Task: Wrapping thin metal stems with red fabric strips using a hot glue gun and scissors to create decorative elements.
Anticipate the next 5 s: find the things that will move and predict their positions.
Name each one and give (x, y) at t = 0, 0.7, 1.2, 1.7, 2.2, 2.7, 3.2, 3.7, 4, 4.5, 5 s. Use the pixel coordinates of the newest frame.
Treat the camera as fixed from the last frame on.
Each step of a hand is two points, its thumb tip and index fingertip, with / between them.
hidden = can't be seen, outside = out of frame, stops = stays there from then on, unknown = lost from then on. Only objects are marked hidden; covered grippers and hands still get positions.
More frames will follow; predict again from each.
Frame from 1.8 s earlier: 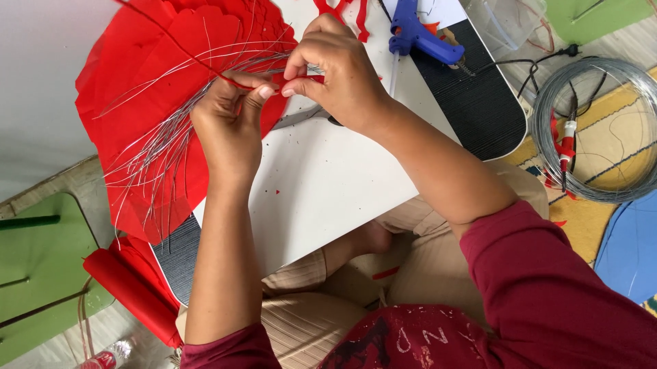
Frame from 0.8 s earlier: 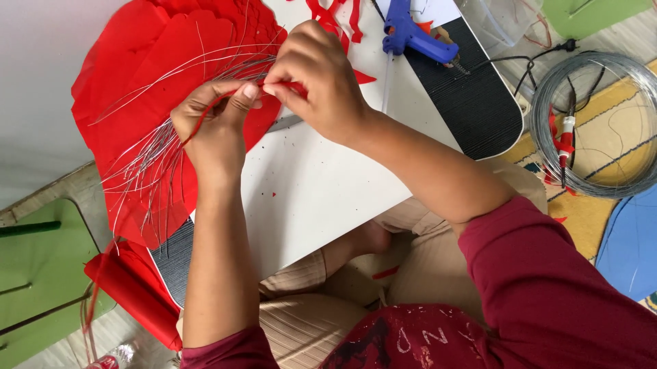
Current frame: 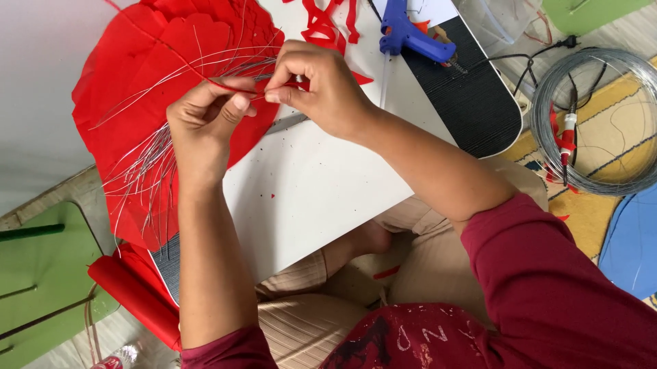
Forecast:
red-wrapped wire stem: (185, 62) (192, 58) (185, 68) (149, 133) (177, 102) (193, 72) (157, 75) (200, 65) (175, 63) (173, 72) (189, 61)
red fabric strip: (295, 85) (308, 116) (296, 83) (298, 80) (296, 82) (286, 88) (313, 123) (308, 124) (309, 125) (292, 98) (317, 135)
left hand: (247, 94)/(246, 90) (254, 89)/(253, 102) (241, 86)/(230, 95) (239, 83)/(235, 86) (232, 79)/(236, 83) (222, 79)/(228, 82) (223, 82)/(226, 82) (228, 80)/(230, 83) (231, 85)/(234, 87) (244, 80)/(238, 92) (232, 84)/(239, 81)
right hand: (263, 97)/(274, 99) (263, 100)/(276, 107) (270, 78)/(274, 83) (265, 90)/(269, 93) (269, 75)/(276, 83) (259, 88)/(260, 86) (264, 97)/(266, 100) (259, 103)/(261, 107) (262, 108)/(266, 118) (259, 99)/(269, 107) (259, 106)/(258, 114)

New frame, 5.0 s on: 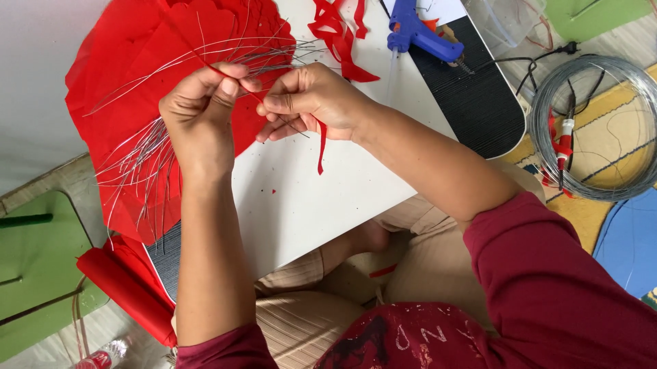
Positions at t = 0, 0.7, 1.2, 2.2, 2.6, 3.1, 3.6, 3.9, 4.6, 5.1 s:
red-wrapped wire stem: (193, 51) (148, 57) (181, 50) (143, 66) (141, 83) (141, 78) (85, 83) (71, 83) (73, 87) (68, 88)
blue hot glue gun: (413, 31) (413, 31) (413, 31) (413, 31) (413, 31) (413, 31) (402, 22) (405, 19) (253, 70) (254, 74)
red fabric strip: (322, 133) (318, 143) (297, 91) (274, 113) (286, 126) (291, 118) (211, 93) (206, 91) (211, 95) (210, 96)
left hand: (237, 77)/(244, 74) (216, 69)/(215, 76) (249, 81)/(243, 83) (242, 75)/(233, 91) (262, 82)/(253, 90) (256, 82)/(247, 83) (158, 65)/(162, 80) (146, 67)/(152, 80) (152, 64)/(157, 75) (157, 65)/(162, 77)
right hand: (264, 101)/(262, 110) (259, 98)/(261, 106) (261, 94)/(273, 101) (271, 73)/(271, 75) (280, 72)/(284, 81) (307, 49)/(303, 55) (414, 52)/(429, 7) (423, 50)/(428, 20) (267, 93)/(278, 87) (266, 94)/(271, 75)

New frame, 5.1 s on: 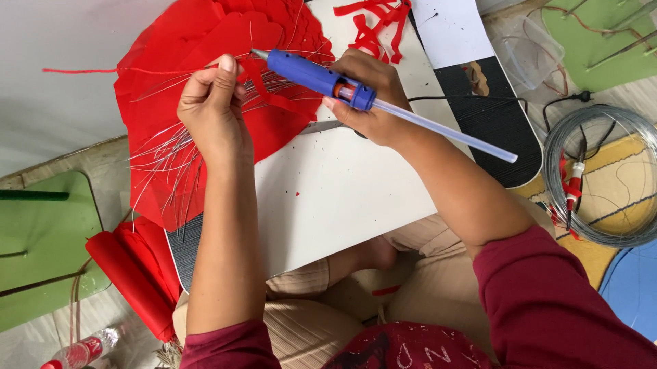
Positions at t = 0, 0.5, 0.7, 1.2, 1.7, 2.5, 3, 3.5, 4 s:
blue hot glue gun: (318, 79) (313, 90) (310, 89) (317, 82) (317, 81) (322, 76) (325, 72) (330, 66) (327, 67)
right hand: (323, 99)/(329, 82) (329, 100)/(331, 84) (329, 102)/(329, 84) (331, 101)/(337, 81) (324, 103)/(337, 81) (323, 96)/(340, 79) (324, 91)/(341, 86) (328, 86)/(347, 82) (328, 87)/(345, 81)

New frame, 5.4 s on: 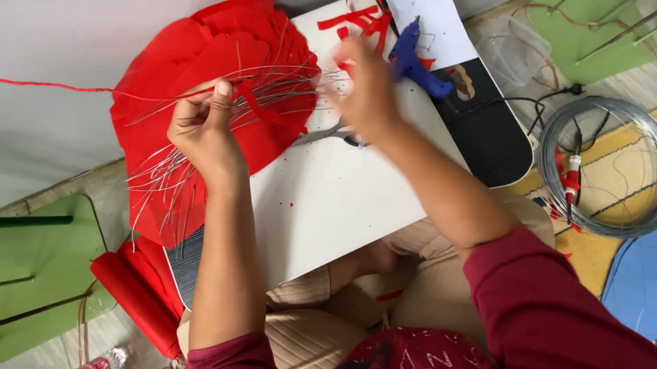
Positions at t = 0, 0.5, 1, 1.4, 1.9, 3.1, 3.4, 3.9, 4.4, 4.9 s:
red-wrapped wire stem: (133, 95) (164, 96) (207, 68) (212, 74) (239, 60) (228, 76) (228, 62) (244, 68) (201, 71) (230, 64)
red fabric strip: (262, 113) (291, 109) (298, 104) (301, 123) (344, 151) (337, 155) (337, 155) (335, 154) (334, 154) hidden
left hand: (220, 84)/(221, 93) (257, 88)/(251, 99) (279, 101)/(275, 110) (281, 117)/(282, 119) (269, 103)/(275, 87) (258, 96)/(241, 72) (260, 103)/(252, 68) (282, 97)/(262, 79) (271, 98)/(255, 74) (279, 98)/(274, 98)
right hand: (332, 83)/(337, 59) (279, 132)/(294, 102) (303, 100)/(303, 102) (301, 122)/(299, 123) (291, 117)/(291, 128) (285, 111)/(287, 131) (280, 119)/(285, 139) (286, 110)/(295, 129) (286, 112)/(282, 127) (293, 105)/(292, 116)

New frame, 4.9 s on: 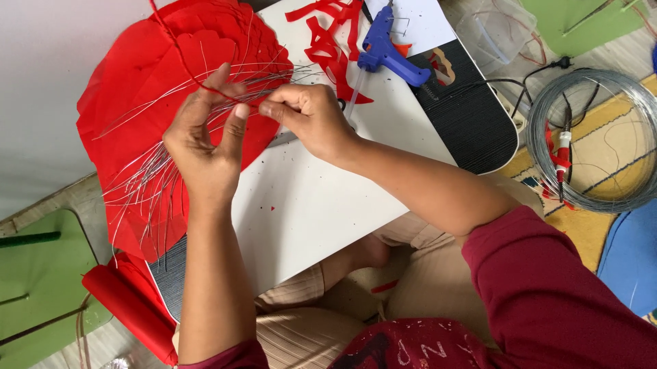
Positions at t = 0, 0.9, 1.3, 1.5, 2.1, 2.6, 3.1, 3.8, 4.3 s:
red-wrapped wire stem: (187, 70) (251, 168) (254, 194) (267, 277) (260, 275) (287, 214) (297, 200) (266, 171) (250, 164)
black-handled scissors: (329, 119) (329, 119) (329, 119) (329, 119) (329, 119) (329, 119) (329, 119) (312, 127) (308, 136)
red fabric strip: hidden hidden hidden hidden hidden (305, 123) (311, 102) (211, 62) (177, 47)
left hand: (243, 102)/(238, 102) (251, 176)/(250, 184) (250, 192)/(268, 187) (256, 199)/(287, 199) (265, 200)/(278, 197) (277, 165)/(273, 153) (292, 138)/(287, 137) (204, 120)/(200, 115) (177, 119)/(174, 113)
right hand: (263, 107)/(264, 118) (271, 136)/(272, 141) (269, 154)/(272, 159) (266, 166)/(276, 166) (280, 168)/(275, 168) (279, 156)/(279, 92) (286, 126)/(284, 121) (347, 132)/(325, 107) (339, 149)/(320, 125)

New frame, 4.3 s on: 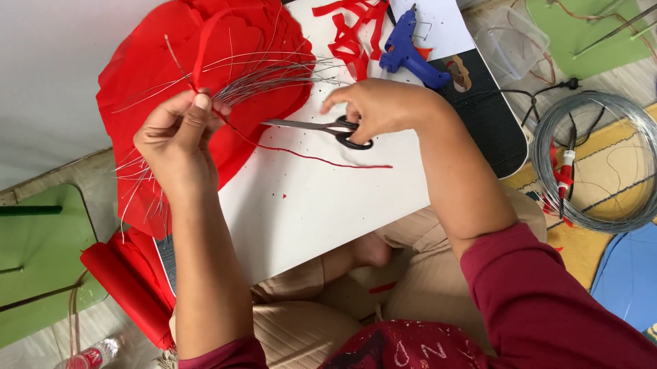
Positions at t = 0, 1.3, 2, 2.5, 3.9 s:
red-wrapped wire stem: (267, 148) (297, 167) (292, 175) (310, 192) (307, 196)
black-handled scissors: (323, 127) (296, 124) (296, 107) (318, 144) (326, 135)
red fabric strip: (210, 26) (276, 49) hidden hidden hidden
left hand: (202, 96)/(200, 90) (272, 112)/(270, 112) (252, 111)/(252, 110) (285, 120)/(286, 120) (295, 123)/(294, 120)
right hand: (354, 143)/(337, 118) (299, 160)/(296, 146) (289, 147)/(301, 131) (334, 174)/(333, 144) (295, 113)/(300, 117)

